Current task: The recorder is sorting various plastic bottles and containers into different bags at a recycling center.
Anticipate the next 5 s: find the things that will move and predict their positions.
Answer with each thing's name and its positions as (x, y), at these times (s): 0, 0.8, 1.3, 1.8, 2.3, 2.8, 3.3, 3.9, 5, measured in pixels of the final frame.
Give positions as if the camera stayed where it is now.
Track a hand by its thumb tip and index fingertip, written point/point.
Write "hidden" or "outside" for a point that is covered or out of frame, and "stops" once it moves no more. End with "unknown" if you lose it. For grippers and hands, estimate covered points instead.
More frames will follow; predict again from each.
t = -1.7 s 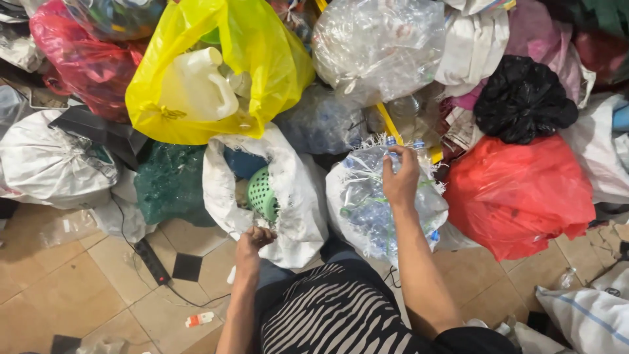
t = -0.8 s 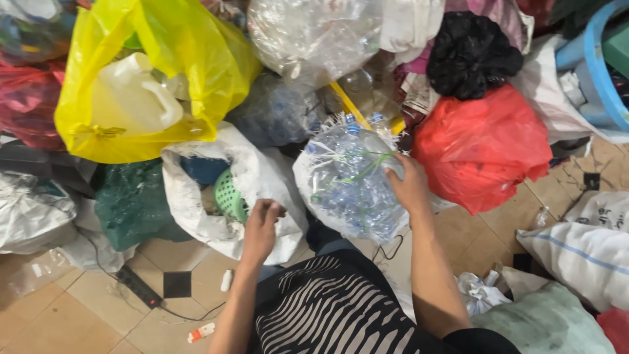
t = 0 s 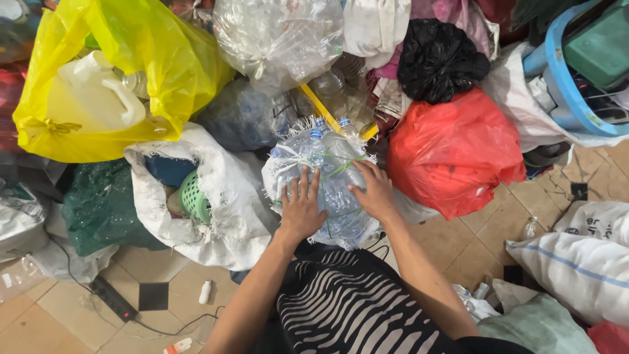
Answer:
left hand: (327, 215)/(315, 170) (326, 209)/(318, 172) (311, 203)/(310, 187) (312, 204)/(309, 187) (313, 209)/(310, 190) (316, 212)/(311, 190) (296, 214)/(289, 198) (193, 315)/(185, 315) outside
right hand: (349, 188)/(354, 162) (352, 193)/(351, 179) (324, 203)/(321, 189) (325, 206)/(327, 199) (325, 207)/(332, 191) (325, 204)/(327, 206) (325, 212)/(326, 201) (244, 242)/(235, 223) (119, 291)/(122, 270)

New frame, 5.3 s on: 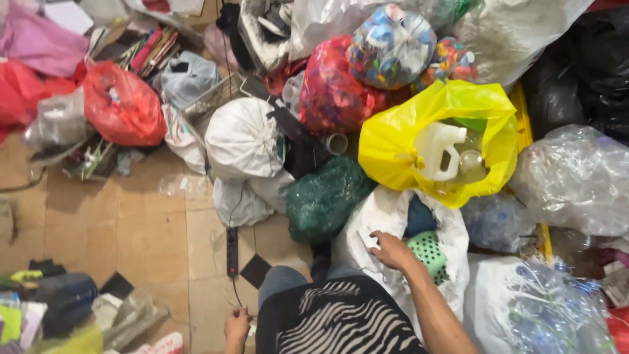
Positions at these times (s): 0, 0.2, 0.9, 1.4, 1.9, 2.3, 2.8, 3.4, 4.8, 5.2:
yellow plastic bag of jugs: (440, 143) (440, 143) (440, 143) (446, 139) (436, 144) (446, 154) (413, 135) (371, 159) (375, 147) (383, 140)
left hand: (246, 303)/(245, 308) (245, 252)/(243, 255) (220, 206)/(223, 211) (282, 166)/(277, 162) (420, 166)/(400, 122) (396, 118)/(398, 119) (340, 61)/(343, 67) (308, 129)/(299, 122) (338, 151)/(336, 121) (339, 147)/(346, 123)
right hand: (369, 250)/(371, 234) (357, 206)/(360, 192) (362, 141)/(368, 134) (470, 158)/(509, 151) (483, 201)/(482, 201) (536, 203)/(532, 200) (578, 175)/(577, 170) (481, 204)/(479, 200) (397, 168)/(396, 170) (345, 164)/(340, 152)

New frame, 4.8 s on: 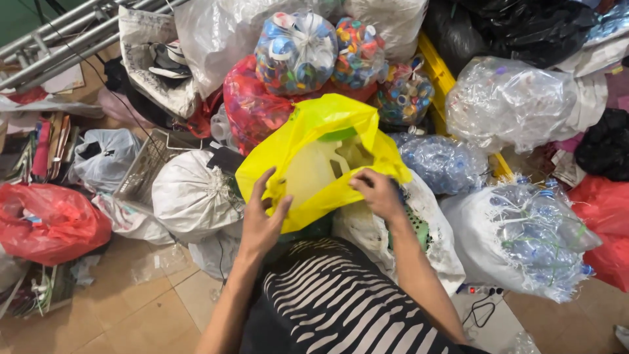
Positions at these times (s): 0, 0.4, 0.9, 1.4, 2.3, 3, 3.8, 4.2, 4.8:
left hand: (291, 200)/(275, 171) (290, 198)/(286, 170) (283, 175)/(274, 167) (288, 172)/(283, 169) (285, 176)/(284, 172) (271, 171)/(267, 168) (305, 190)/(295, 172) (302, 200)/(298, 186) (302, 201)/(300, 190)
right hand: (351, 182)/(351, 182) (303, 205)/(293, 196) (297, 207)/(294, 200) (297, 196)/(305, 183) (292, 201)/(301, 200) (296, 190)/(295, 178) (311, 189)/(315, 178) (312, 204)/(311, 196) (310, 193)/(314, 185)

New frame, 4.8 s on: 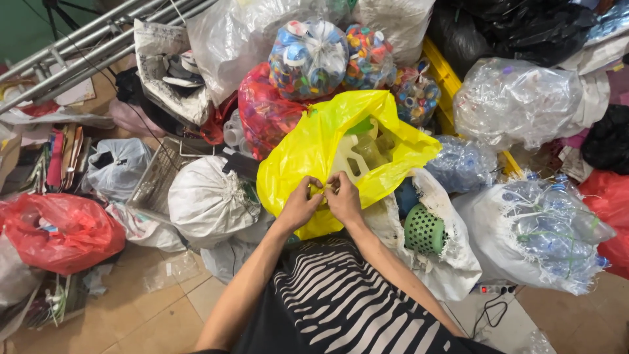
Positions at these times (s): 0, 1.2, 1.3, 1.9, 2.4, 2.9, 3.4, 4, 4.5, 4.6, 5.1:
yellow plastic bag of jugs: (342, 157) (350, 157) (353, 161) (337, 162) (343, 131) (432, 55) (398, 118) (404, 113) stops
left hand: (321, 196)/(318, 185) (295, 194)/(295, 193) (293, 195)/(292, 192) (283, 201)/(276, 192) (269, 126)/(272, 123) (340, 56)/(339, 60) (372, 152)/(359, 147) (254, 250)/(255, 255) (244, 284)/(246, 290) (239, 261)/(242, 267) (237, 259)/(241, 263)
right hand: (327, 189)/(331, 181) (312, 201)/(319, 197) (321, 200)/(326, 196) (419, 152)/(448, 123) (456, 81)/(455, 75) (572, 22)/(578, 15) (499, 145)/(499, 138) (383, 215)/(379, 212) (339, 216)/(337, 213) (328, 207)/(326, 203) (309, 107)/(307, 98)

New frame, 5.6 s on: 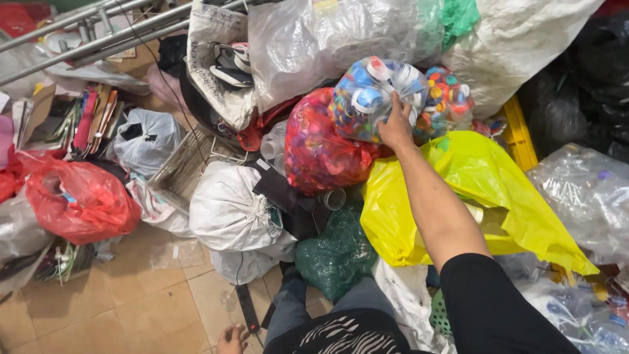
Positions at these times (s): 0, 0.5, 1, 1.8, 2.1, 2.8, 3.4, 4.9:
clear bag of mostly blue and white caps: (378, 98) (370, 112) (365, 121) stops
dark green plastic bag: (334, 256) (334, 256) (334, 256) (334, 256) (334, 256) (334, 256) (341, 253) outside
left hand: (239, 319)/(237, 321) (248, 326)/(245, 328) (246, 318)/(245, 320) (241, 282)/(243, 289) (234, 291)/(240, 300) (283, 332)/(279, 334) (348, 299)/(340, 269) outside
right hand: (380, 123)/(396, 92) (383, 132)/(385, 127) (354, 194)/(356, 179) outside/(372, 347) outside outside outside outside

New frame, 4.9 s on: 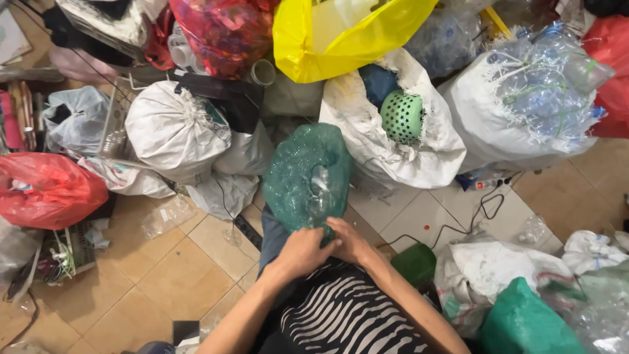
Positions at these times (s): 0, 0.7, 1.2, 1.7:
dark green plastic bag: (308, 180) (337, 207) (349, 217) (296, 196)
left hand: (339, 242)/(325, 242) (329, 221)/(311, 190) (316, 204)/(316, 195) (236, 189)/(237, 192)
right hand: (327, 249)/(316, 230) (346, 280)/(347, 267) (372, 266)/(375, 262) (356, 219)/(352, 216)

